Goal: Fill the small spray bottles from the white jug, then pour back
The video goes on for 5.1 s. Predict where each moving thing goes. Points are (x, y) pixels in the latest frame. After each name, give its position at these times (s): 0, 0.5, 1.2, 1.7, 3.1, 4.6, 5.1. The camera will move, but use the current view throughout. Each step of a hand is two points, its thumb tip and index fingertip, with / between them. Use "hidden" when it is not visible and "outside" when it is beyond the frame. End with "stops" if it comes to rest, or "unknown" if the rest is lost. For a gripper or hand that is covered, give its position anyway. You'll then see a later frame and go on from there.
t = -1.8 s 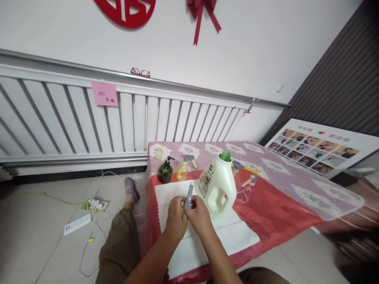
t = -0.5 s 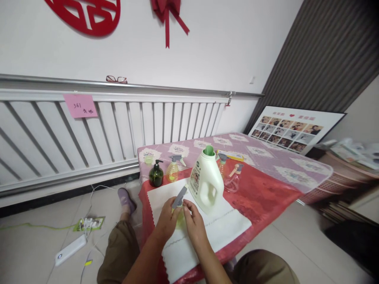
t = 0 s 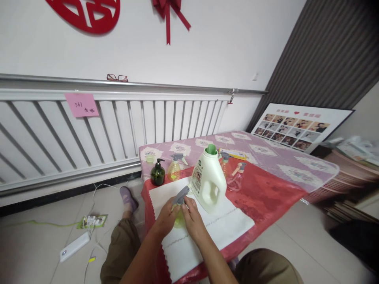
yellow spray bottle with grey trigger head: (179, 213) (181, 211) (180, 211) (179, 211) (182, 214) (267, 202) (254, 197)
left hand: (181, 204)/(185, 196) (178, 207)/(176, 201) (181, 205)/(181, 197) (182, 207)/(180, 195) (178, 234)/(170, 208) unknown
right hand: (182, 204)/(179, 196) (181, 204)/(180, 201) (185, 205)/(181, 199) (180, 212)/(179, 199) (179, 224)/(181, 205) (260, 202)/(272, 195) (250, 199)/(259, 189)

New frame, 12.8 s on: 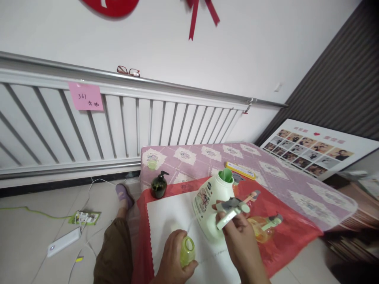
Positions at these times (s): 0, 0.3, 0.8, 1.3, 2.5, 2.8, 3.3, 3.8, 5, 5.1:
yellow spray bottle: (187, 252) (187, 251) (190, 249) (189, 250) (179, 218) stops
grey trigger spray head: (231, 210) (203, 182) (177, 189) (172, 194) stops
white jug with green spout: (213, 204) (213, 204) (213, 204) (213, 204) (216, 209) (221, 210) (244, 235) (244, 238) (243, 230) (243, 230)
left hand: (186, 262)/(184, 234) (187, 262)/(185, 233) (192, 263)/(187, 234) (189, 265)/(187, 233) (181, 230)/(172, 207) (181, 231)/(173, 206) (178, 228)/(170, 205) stops
right hand: (217, 212)/(217, 212) (201, 181)/(200, 182) (173, 186)/(174, 183) (182, 195)/(178, 185) (222, 218)/(224, 213) (229, 213)/(229, 208) (244, 217)/(241, 215) (236, 214)/(237, 215) (228, 207)/(239, 213) (227, 206)/(237, 211)

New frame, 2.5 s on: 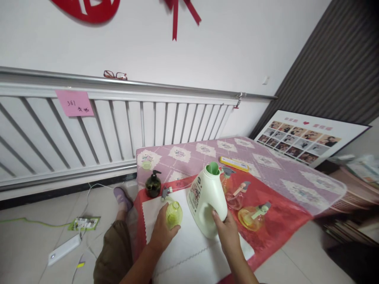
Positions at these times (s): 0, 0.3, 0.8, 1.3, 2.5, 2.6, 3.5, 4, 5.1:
white jug with green spout: (207, 202) (210, 202) (228, 223) (228, 225) (227, 218) (227, 218) (227, 214) stops
right hand: (213, 210)/(215, 206) (217, 204)/(219, 200) (228, 205)/(227, 204) (220, 203)/(223, 205) (212, 198)/(224, 202) (212, 197)/(222, 201) (211, 195)/(223, 198) stops

